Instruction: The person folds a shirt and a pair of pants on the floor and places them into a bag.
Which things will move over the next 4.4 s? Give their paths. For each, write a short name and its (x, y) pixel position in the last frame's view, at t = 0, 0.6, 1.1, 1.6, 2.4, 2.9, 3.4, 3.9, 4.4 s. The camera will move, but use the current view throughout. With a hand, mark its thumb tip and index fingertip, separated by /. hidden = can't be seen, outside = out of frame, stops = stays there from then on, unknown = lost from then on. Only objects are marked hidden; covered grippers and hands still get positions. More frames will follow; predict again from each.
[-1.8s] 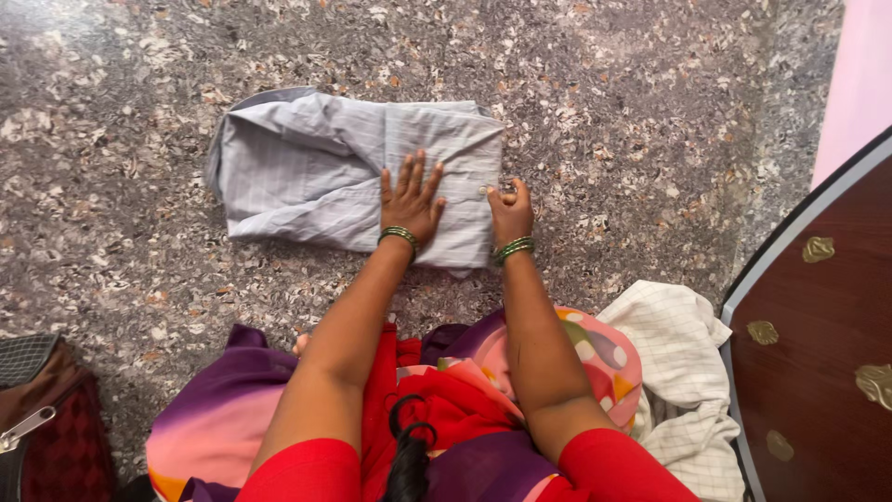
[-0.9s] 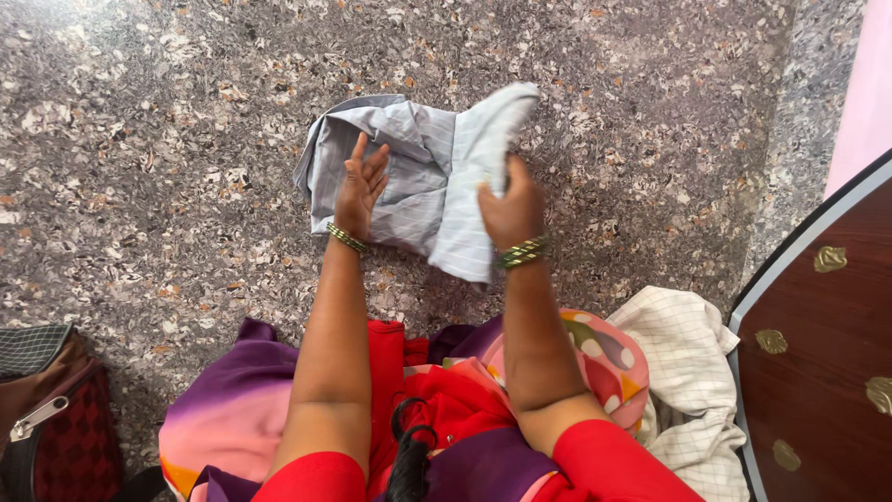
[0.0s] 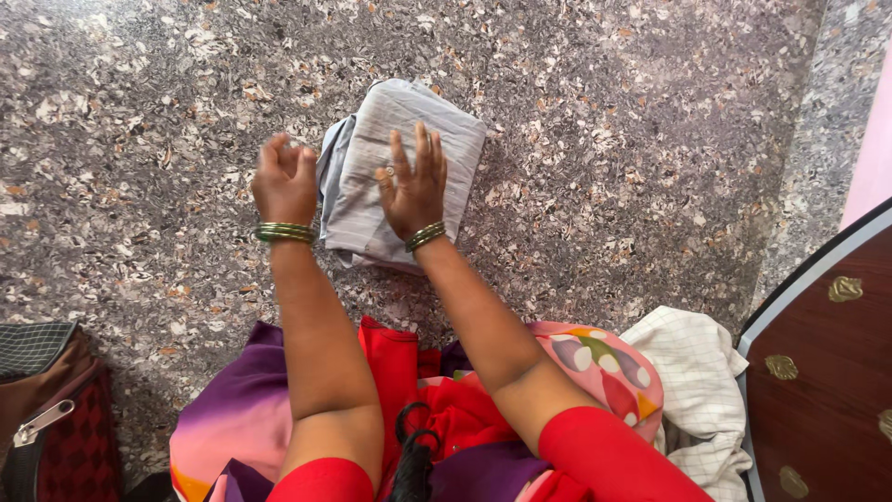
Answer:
light blue-grey striped shirt: (404, 174) (411, 192) (477, 240) (474, 236) (489, 222) (487, 211) stops
left hand: (326, 162)/(301, 138) (407, 200)/(379, 173) (491, 237)/(490, 207) (471, 241)/(446, 207) (480, 231)/(475, 204) (485, 220)/(485, 187) (482, 219)/(483, 184) (473, 213)/(467, 177) (430, 233)/(415, 208)
right hand: (384, 167)/(392, 135) (389, 207)/(384, 175) (473, 268)/(464, 239) (484, 261)/(488, 225) (491, 232)/(500, 201) (490, 219)/(499, 189) (489, 217)/(498, 187) (494, 213)/(516, 183) (493, 212)/(523, 188)

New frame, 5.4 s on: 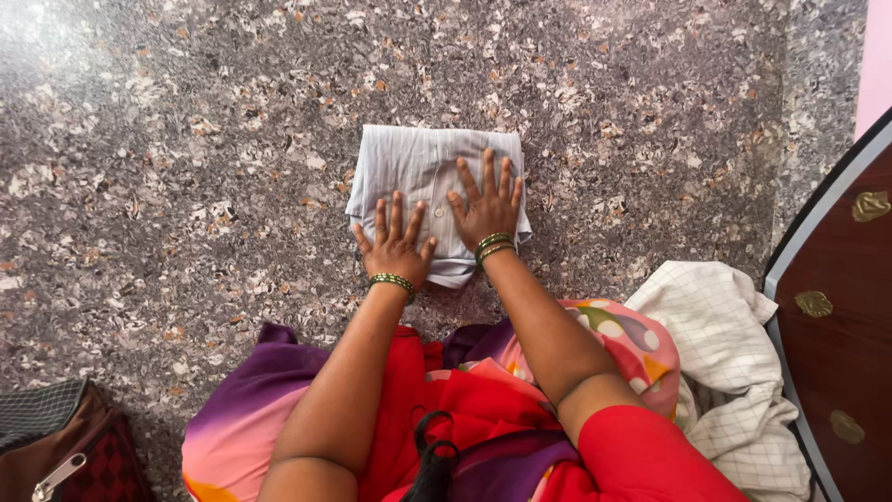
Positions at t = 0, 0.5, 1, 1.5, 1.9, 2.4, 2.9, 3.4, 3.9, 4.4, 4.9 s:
light blue-grey striped shirt: (439, 199) (445, 195) (443, 192) (443, 194) (441, 201) (441, 210) (441, 213) (391, 273) outside outside outside
left hand: (433, 241)/(422, 203) (384, 184)/(340, 149) (422, 217)/(409, 179) (406, 208)/(349, 170) (403, 212)/(361, 189) (410, 209)/(391, 198) (405, 213)/(383, 190) (341, 293)/(319, 265) outside outside outside
right hand: (451, 194)/(462, 158) (457, 179)/(469, 143) (462, 177)/(473, 142) (491, 181)/(532, 154) (481, 187)/(505, 167) (477, 198)/(497, 159) (480, 195)/(484, 169) (437, 262)/(429, 218) outside/(87, 469) outside outside

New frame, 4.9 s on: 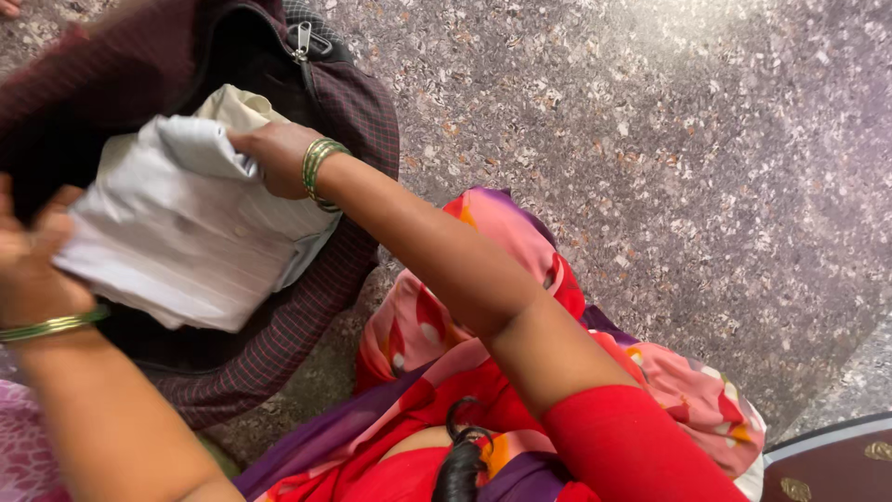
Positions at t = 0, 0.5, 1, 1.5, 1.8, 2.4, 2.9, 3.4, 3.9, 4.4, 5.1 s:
light blue-grey striped shirt: (188, 226) (271, 197) (223, 143) hidden hidden hidden hidden hidden hidden hidden hidden
cream checked pants: (751, 477) (751, 477) (751, 477) (751, 477) (729, 484) outside outside (720, 256) (718, 243) (696, 279) (671, 274)
left hand: (68, 214)/(25, 185) (212, 159)/(146, 151) (218, 177)/(160, 146) (500, 243)/(485, 189) (610, 331)/(610, 278) (599, 335)/(601, 289) (600, 326)/(600, 290) (579, 207)/(557, 174) (596, 235)/(586, 200) (589, 291)/(580, 291) (569, 202)/(572, 184)
right hand: (275, 170)/(235, 152) (279, 147)/(306, 70) (600, 287)/(610, 269) (627, 462)/(670, 466) (637, 458)/(678, 468) outside outside (693, 352)/(713, 349) (687, 336)/(708, 323) (678, 336)/(677, 328) (724, 365)/(731, 368)

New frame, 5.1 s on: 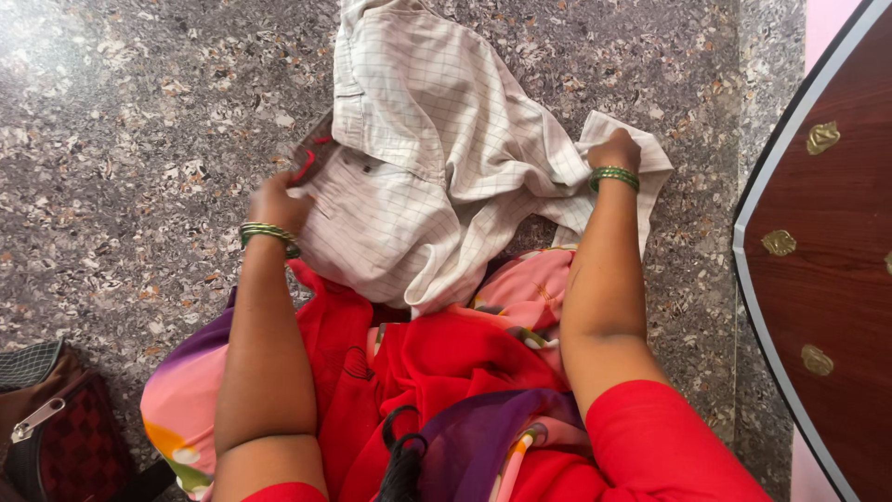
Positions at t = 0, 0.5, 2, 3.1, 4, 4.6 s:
cream checked pants: (439, 167) (346, 151) (351, 147) (369, 146) (365, 126) (340, 110)
left hand: (307, 196)/(295, 175) (155, 183)/(102, 193) (371, 213)/(357, 178) (353, 202)/(339, 164) (272, 64)/(261, 40) (242, 42)/(210, 9)
right hand: (600, 151)/(612, 143) (598, 122)/(612, 115) (606, 165)/(600, 164) (740, 147)/(757, 141) (475, 141)/(479, 101) (478, 144)/(480, 108)

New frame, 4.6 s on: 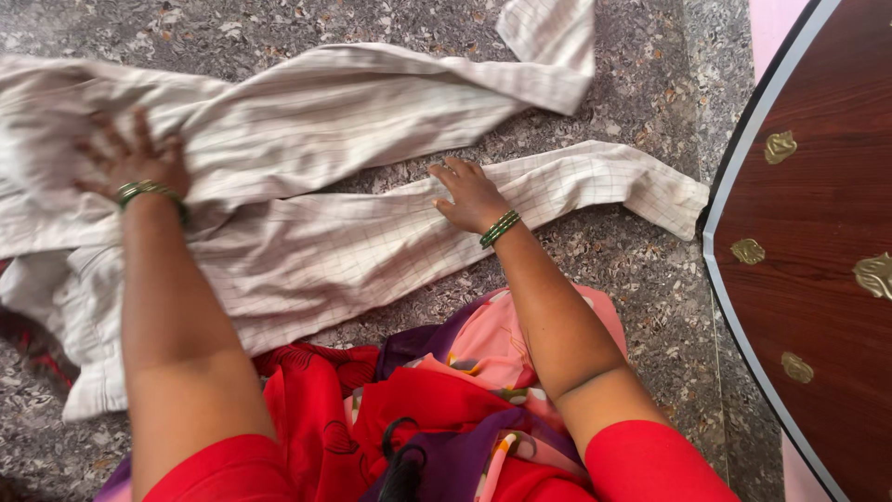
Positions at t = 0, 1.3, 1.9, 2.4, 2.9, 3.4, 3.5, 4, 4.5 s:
cream checked pants: (286, 195) (276, 195) (269, 197) (264, 198) (270, 198) (267, 200) (267, 200) (244, 159) (226, 126)
left hand: (174, 140)/(136, 110) (275, 192)/(243, 155) (270, 200)/(241, 162) (268, 202)/(238, 165) (266, 200)/(234, 162) (266, 200)/(233, 163) (265, 199)/(233, 161) (228, 154)/(193, 113) (201, 115)/(166, 76)
right hand: (436, 204)/(433, 167) (505, 127)/(525, 94) (553, 63)/(545, 62) (611, 11)/outside (544, 138)/(571, 111) (641, 99)/(653, 85) (657, 91)/(682, 71) (452, 137)/(473, 97) (441, 80)/(447, 42)

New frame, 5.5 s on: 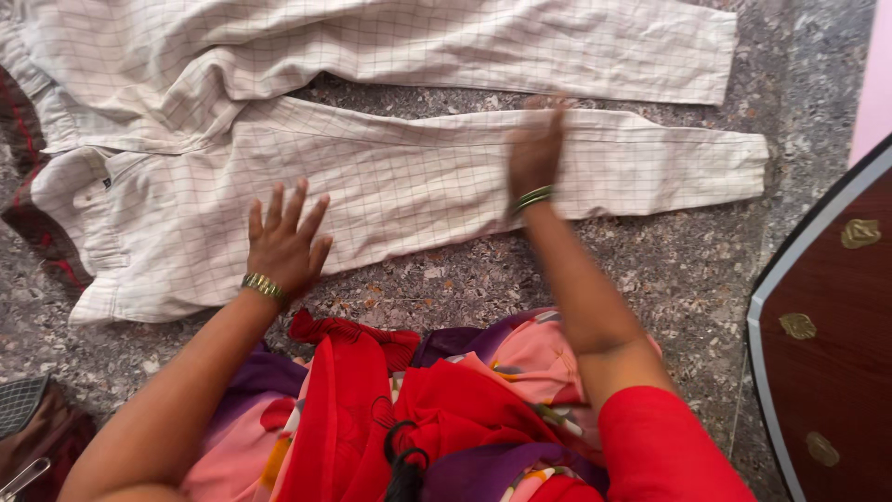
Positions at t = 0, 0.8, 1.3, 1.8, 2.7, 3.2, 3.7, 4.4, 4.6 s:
cream checked pants: (314, 139) (333, 164) (343, 160) (333, 171) (318, 165) (321, 143) (324, 117) (339, 136) (342, 130)
left hand: (330, 245)/(328, 204) (298, 223)/(285, 181) (298, 227)/(286, 185) (331, 267)/(324, 225) (220, 252)/(211, 214) (270, 160)/(246, 126) (280, 128)/(276, 123) (393, 52)/(373, 14) (337, 37)/outside
right hand: (517, 134)/(544, 104) (648, 185)/(676, 162) (698, 193)/(728, 181) (567, 171)/(587, 138) (654, 205)/(681, 181) (624, 103)/(638, 74) (650, 82)/(644, 80) (463, 63)/(467, 25) (543, 46)/(565, 6)

